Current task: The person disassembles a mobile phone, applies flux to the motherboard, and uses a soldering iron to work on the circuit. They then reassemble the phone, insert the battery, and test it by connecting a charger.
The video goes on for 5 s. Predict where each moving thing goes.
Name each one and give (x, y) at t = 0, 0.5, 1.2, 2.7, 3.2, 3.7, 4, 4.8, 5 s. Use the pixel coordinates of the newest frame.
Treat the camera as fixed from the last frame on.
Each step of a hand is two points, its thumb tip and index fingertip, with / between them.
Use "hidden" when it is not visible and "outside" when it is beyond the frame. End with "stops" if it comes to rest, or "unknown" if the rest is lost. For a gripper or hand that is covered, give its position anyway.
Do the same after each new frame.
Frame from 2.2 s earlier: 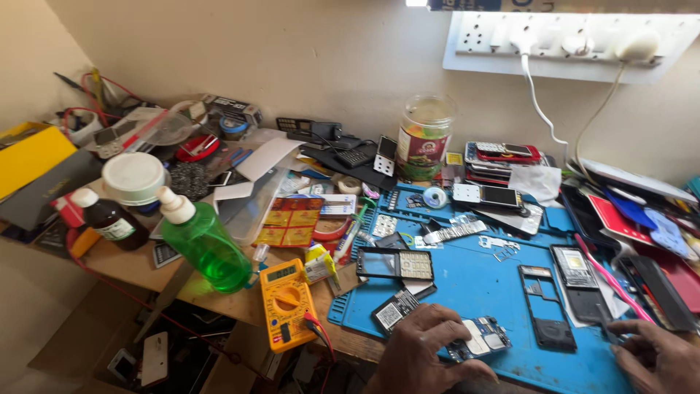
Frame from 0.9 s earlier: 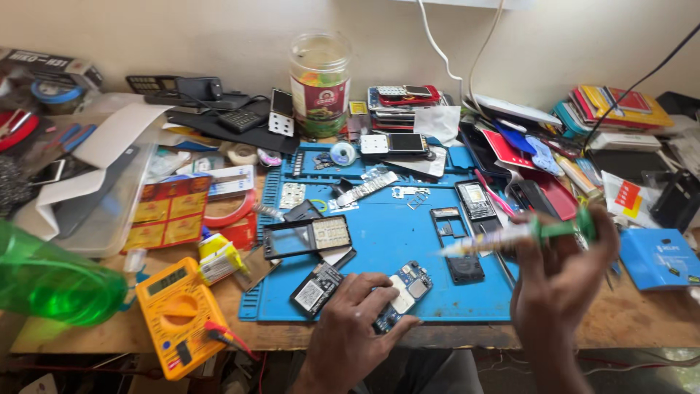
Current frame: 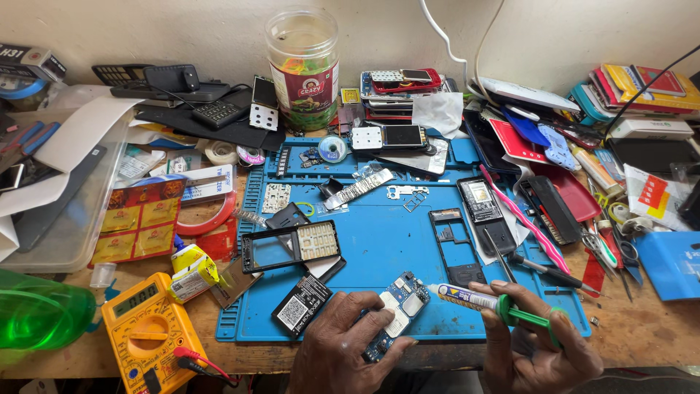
flux syringe with green plunger: (490, 303) (487, 306) (486, 311) (390, 232) hidden hidden hidden hidden hidden
left hand: (408, 347)/(388, 318) (408, 348)/(389, 318) (408, 348)/(389, 319) (401, 360)/(370, 317) unknown
right hand: (490, 312)/(554, 306) (488, 314)/(549, 297) (489, 316)/(501, 299) (400, 261)/(405, 216) outside outside outside outside outside

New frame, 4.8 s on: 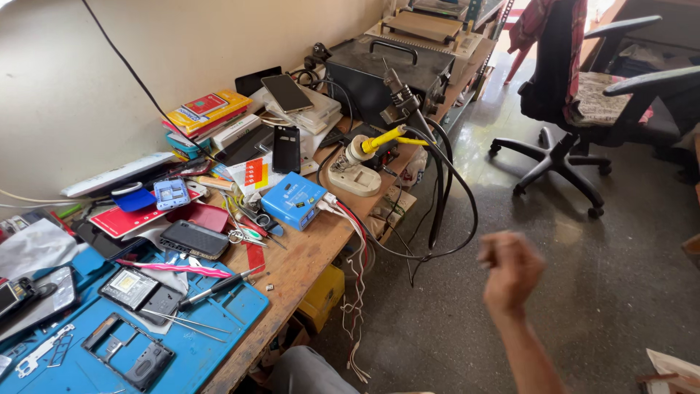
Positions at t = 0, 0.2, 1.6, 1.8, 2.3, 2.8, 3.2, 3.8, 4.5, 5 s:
slim yellow soldering iron: (410, 141) (410, 141) hidden outside (258, 338) (255, 352) (231, 357) (229, 367) stops
left hand: (334, 368)/(322, 351) (329, 358)/(318, 342) outside outside outside outside outside outside outside outside
right hand: (506, 231)/(486, 239) (425, 200)/(421, 187) outside outside (236, 343)/(227, 341) (215, 374)/(209, 359) (186, 385)/(176, 382) (183, 391)/(175, 390) (187, 390)/(177, 389) (188, 389)/(179, 387)

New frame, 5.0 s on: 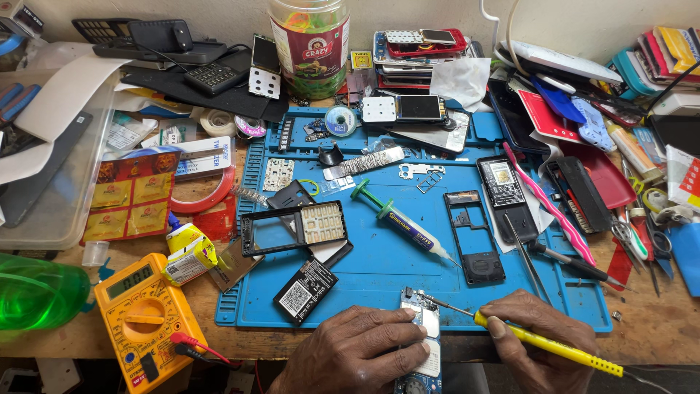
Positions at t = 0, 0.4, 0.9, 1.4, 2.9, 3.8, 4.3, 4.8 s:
blue phone motherboard: (420, 346) (420, 345) (420, 345) (420, 345) (421, 344) (417, 344) (380, 319) (378, 316)
slim yellow soldering iron: (532, 337) (532, 336) (533, 334) (531, 334) (536, 336) (558, 326) (548, 338) (498, 358)
left hand: (407, 368)/(422, 350) (405, 369)/(421, 351) (404, 370)/(421, 350) (403, 373)/(422, 350) (405, 369)/(422, 349) (404, 364)/(419, 349) (367, 346)/(378, 320) (360, 340)/(379, 313)
right hand: (495, 318)/(490, 307) (496, 316)/(490, 305) (496, 315)/(490, 303) (495, 316)/(489, 303) (501, 315)/(495, 305) (523, 311)/(513, 304) (510, 317)/(504, 304) (469, 324)/(468, 320)

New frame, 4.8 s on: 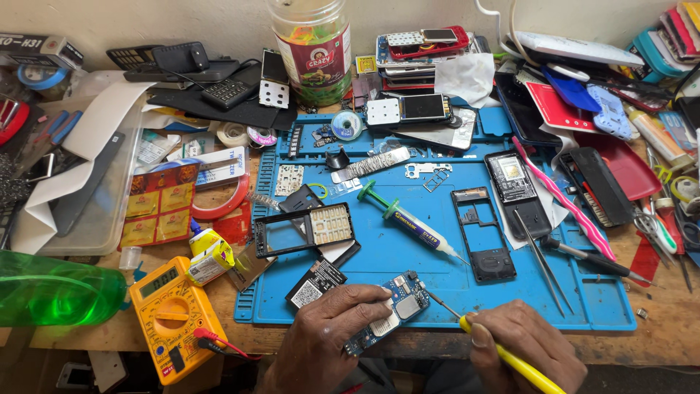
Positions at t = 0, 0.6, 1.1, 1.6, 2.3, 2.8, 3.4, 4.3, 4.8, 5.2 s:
blue phone motherboard: (386, 313) (388, 313) (390, 309) (390, 316) (394, 280) stops
slim yellow soldering iron: (505, 355) (494, 352) (493, 353) (524, 345) (501, 332) (491, 338) (481, 337) stops
left hand: (369, 337)/(386, 310) (372, 333)/(387, 310) (376, 325)/(387, 313) (377, 349)/(388, 311) (394, 301)/(400, 274) (397, 309)/(397, 280) stops
right hand: (476, 321)/(475, 317) (465, 314)/(468, 311) (464, 318)/(466, 311) (489, 307)/(486, 303) (467, 300)/(472, 293) (460, 301)/(465, 295) (451, 304)/(457, 294) stops

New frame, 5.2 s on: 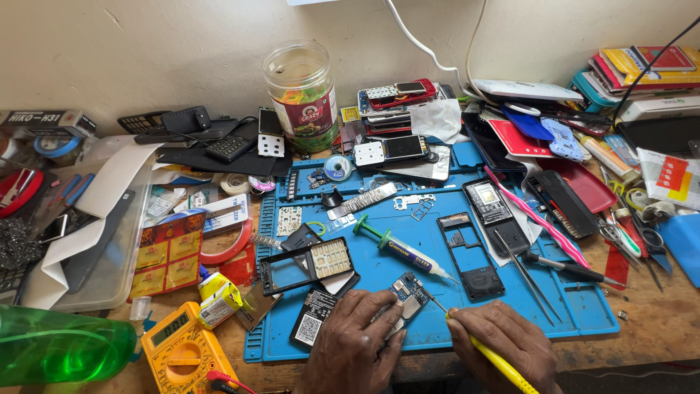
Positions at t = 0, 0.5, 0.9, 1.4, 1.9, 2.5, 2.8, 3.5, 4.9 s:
slim yellow soldering iron: (483, 349) (481, 348) (481, 345) (479, 345) (507, 338) (510, 328) (509, 327) (511, 328) (516, 358)
left hand: (402, 338)/(399, 307) (404, 336)/(400, 307) (402, 336)/(399, 307) (401, 336)/(398, 307) (407, 339)/(403, 307) (143, 219)/(39, 13) (162, 236)/(62, 22) (241, 327)/(141, 105) (402, 356)/(394, 311)
right hand: (450, 320)/(453, 310) (446, 320)/(451, 308) (446, 321)/(449, 307) (446, 321)/(449, 306) (468, 312)/(470, 300) (475, 303)/(474, 292) (475, 305)/(475, 295) (477, 305)/(478, 298) (478, 326)/(479, 319)

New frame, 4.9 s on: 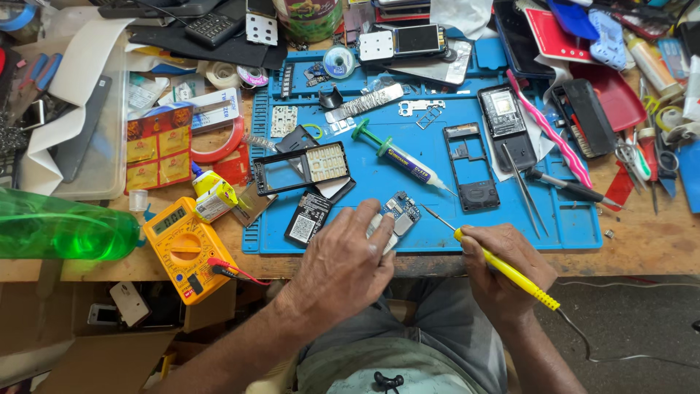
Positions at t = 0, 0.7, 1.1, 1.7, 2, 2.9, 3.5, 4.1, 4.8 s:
blue phone motherboard: (388, 225) (400, 252) (403, 254) stops
slim yellow soldering iron: (497, 264) (505, 261) (506, 227) (497, 237) stops
left hand: (390, 256)/(386, 217) (377, 290)/(399, 242) (391, 268)/(409, 244) stops
right hand: (466, 235)/(469, 229) (475, 233)/(475, 230) (476, 211)/(470, 210) (464, 217)/(461, 220) stops

